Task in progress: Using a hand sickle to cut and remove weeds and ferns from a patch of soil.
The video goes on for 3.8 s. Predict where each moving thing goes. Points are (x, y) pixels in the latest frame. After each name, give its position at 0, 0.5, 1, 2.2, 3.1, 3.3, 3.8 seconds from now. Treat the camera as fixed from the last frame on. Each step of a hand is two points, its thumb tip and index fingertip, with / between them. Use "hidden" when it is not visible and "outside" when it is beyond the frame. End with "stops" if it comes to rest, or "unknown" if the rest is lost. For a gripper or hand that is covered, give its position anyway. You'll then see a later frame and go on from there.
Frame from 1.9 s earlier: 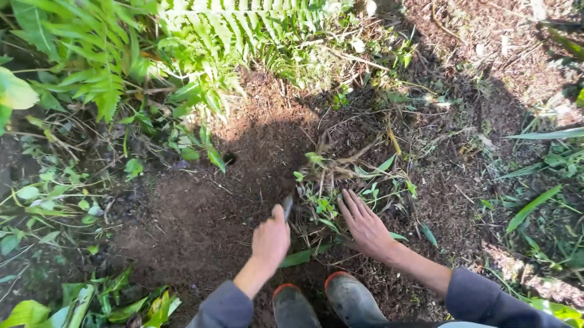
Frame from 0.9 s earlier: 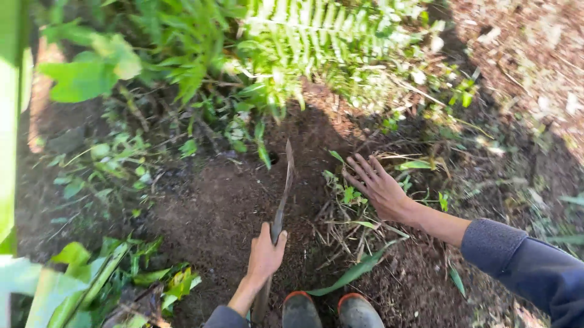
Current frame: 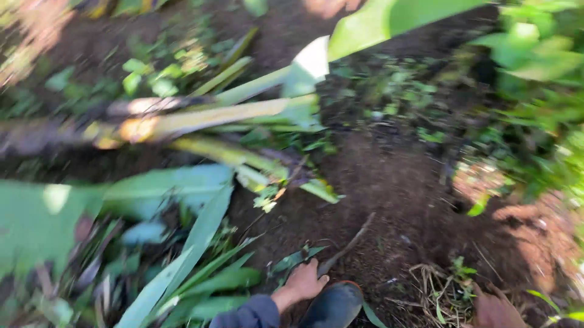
hand sickle with curved blade: (336, 258) (331, 261) (335, 259) (386, 242) (443, 279) (447, 284) (439, 256)
bunch of cut weeds and dry stems: (452, 292) (246, 159) (124, 259) stops
small handful of soil and twig debris: hidden hidden hidden hidden hidden (532, 318) (483, 302)
left hand: (330, 277)/(318, 269) (324, 284)/(314, 290) (332, 274)/(320, 269) (376, 262)/(368, 257) (430, 291)/(422, 286) (433, 298)/(422, 293) (431, 272)/(418, 264)
right hand: (476, 307)/(472, 282) (187, 211)/(190, 146) (271, 228)/(258, 223) (381, 310)/(388, 274) outside (474, 311)/(533, 313) (465, 300)/(482, 294)

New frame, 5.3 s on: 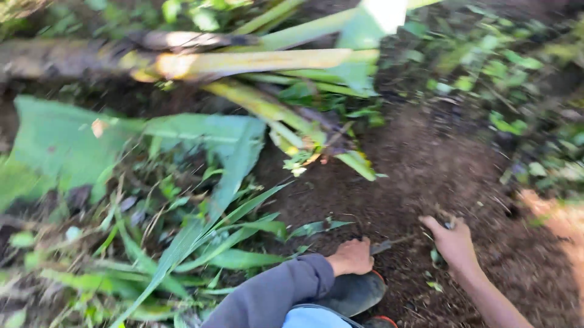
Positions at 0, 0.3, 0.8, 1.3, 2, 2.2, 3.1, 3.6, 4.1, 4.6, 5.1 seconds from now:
hand sickle with curved blade: (385, 245) (372, 247) (412, 250) (452, 252) (497, 239) outside (449, 190) outside (446, 200) (574, 170) outside
small handful of soil and twig debris: (443, 223) (246, 170) hidden hidden hidden hidden hidden hidden hidden hidden hidden
bunch of green fern fronds: outside outside outside outside outside outside (582, 232) (563, 234) (583, 292) outside outside
left hand: (375, 258)/(368, 237) (360, 260)/(358, 239) (391, 266)/(383, 253) (435, 265)/(425, 248) (469, 247)/(461, 230) outside (429, 204)/(405, 200) (575, 143)/(525, 142) (428, 212)/(410, 197) (529, 194)/(510, 189) outside/(565, 180)
right hand: (422, 217)/(422, 217) (229, 169)/(240, 164) (342, 204)/(346, 201) outside outside (476, 309)/(481, 314) (546, 236)/(557, 215) (554, 279)/(559, 266) outside outside outside

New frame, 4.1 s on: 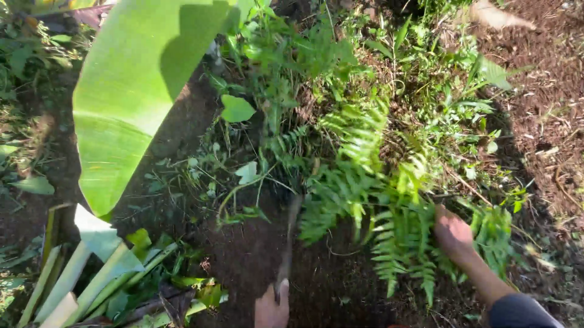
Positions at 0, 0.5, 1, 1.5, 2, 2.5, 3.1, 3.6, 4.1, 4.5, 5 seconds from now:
hand sickle with curved blade: (287, 251) (291, 185) (294, 149) (333, 256) (300, 101) (335, 224) (317, 144) (331, 253) (353, 130) (335, 189) (368, 158)
bunch of green fern fronds: (397, 205) (472, 204) (471, 212) (469, 213) (469, 213) (466, 213) (465, 212) (465, 211) (470, 212) (468, 210) (471, 215)
left hand: (283, 275)/(272, 273) (289, 219)/(285, 222) (303, 166)/(307, 181) (351, 284)/(336, 289) (315, 127)/(321, 140) (351, 252)/(347, 265) (323, 161)/(320, 180) (344, 282)/(340, 292) (346, 158)/(339, 162) (342, 218)/(338, 230) (362, 185)/(357, 187)
right hand: (444, 216)/(440, 226) (517, 252)/(522, 249) (506, 262)/(501, 264) (506, 261)/(504, 264) (504, 261)/(502, 265) (506, 263)/(503, 265) stops

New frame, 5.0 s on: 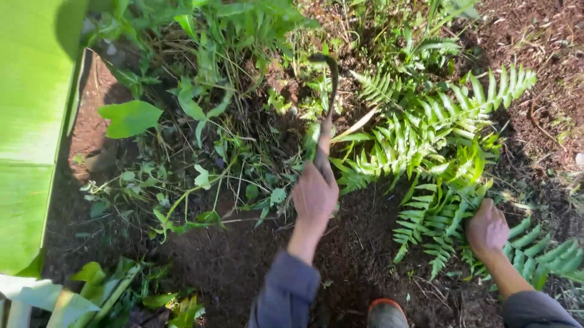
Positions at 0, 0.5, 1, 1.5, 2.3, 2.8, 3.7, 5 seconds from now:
hand sickle with curved blade: (326, 132) (287, 193) (281, 120) (247, 159) (239, 95) (261, 186) (194, 133) (272, 180)
bunch of green fern fronds: (447, 169) (446, 167) (439, 168) (444, 164) (444, 160) (447, 160) (435, 161) (429, 160)
left hand: (324, 165)/(319, 167) (297, 222)/(290, 233) (280, 156)/(275, 167) (259, 184)/(260, 201) (244, 132)/(243, 146) (275, 213)/(284, 230) (207, 148)/(222, 169) (289, 216)/(295, 227)
right hand: (487, 212)/(481, 214) (488, 214)/(479, 215) (486, 211)/(480, 213) (486, 213)/(481, 214) (485, 212)/(482, 209) (483, 209)/(484, 206) (471, 216)/(474, 213) (469, 219)/(472, 211)

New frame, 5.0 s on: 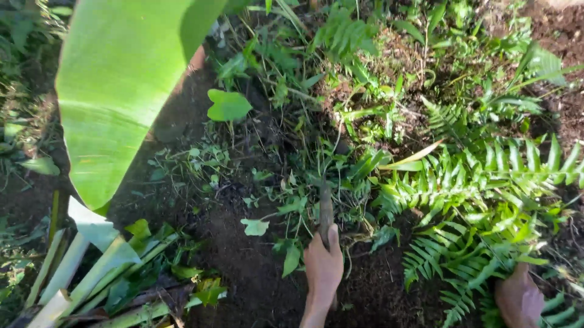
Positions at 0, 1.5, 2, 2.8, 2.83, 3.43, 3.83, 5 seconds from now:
hand sickle with curved blade: (325, 191) (341, 256) (86, 253) (240, 202) (240, 200) (301, 166) (304, 164) (333, 188)
bunch of green fern fronds: (479, 214) (499, 178) (307, 186) (325, 196) (326, 198) (349, 202) (359, 201) (396, 236)
left hand: (334, 228)/(335, 241) (344, 283)/(349, 302) (156, 261)/(193, 252) (239, 237)/(230, 259) (239, 235)/(231, 257) (298, 190)/(290, 206) (299, 188)/(287, 199) (311, 223)/(301, 220)
right hand: (513, 286)/(517, 278) (578, 204)/(576, 204) (342, 187)/(328, 181) (316, 215)/(319, 198) (322, 214)/(324, 196) (333, 198)/(362, 158) (354, 186)/(366, 169) (393, 211)/(375, 215)

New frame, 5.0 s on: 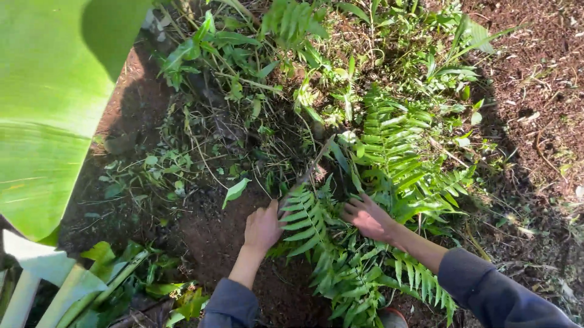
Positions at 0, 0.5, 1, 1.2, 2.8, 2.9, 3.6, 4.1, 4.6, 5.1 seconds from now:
hand sickle with curved blade: (304, 178) (274, 235) (267, 184) (271, 183) (250, 251) (240, 230) (271, 268) (272, 274) (245, 258) (277, 248)
bunch of green fern fronds: (370, 214) (366, 219) (363, 219) (343, 213) (354, 215) (362, 218) (388, 235) (400, 231) (347, 236) (417, 228)
left hand: (287, 216)/(276, 214) (270, 265)/(255, 257) (272, 211)/(262, 223) (270, 218)/(261, 217) (254, 281)/(244, 286) (247, 262)/(243, 272) (271, 299)/(259, 307) (273, 303)/(263, 308) (255, 303)/(253, 307) (272, 282)/(262, 285)
right hand: (364, 191)/(347, 198) (353, 219)/(336, 192) (341, 210)/(335, 206) (317, 208)/(310, 205) (339, 203)/(325, 201) (340, 224)/(328, 221) (357, 240)/(340, 235) (352, 229)/(354, 224) (317, 244)/(287, 249) (398, 235)/(398, 225)

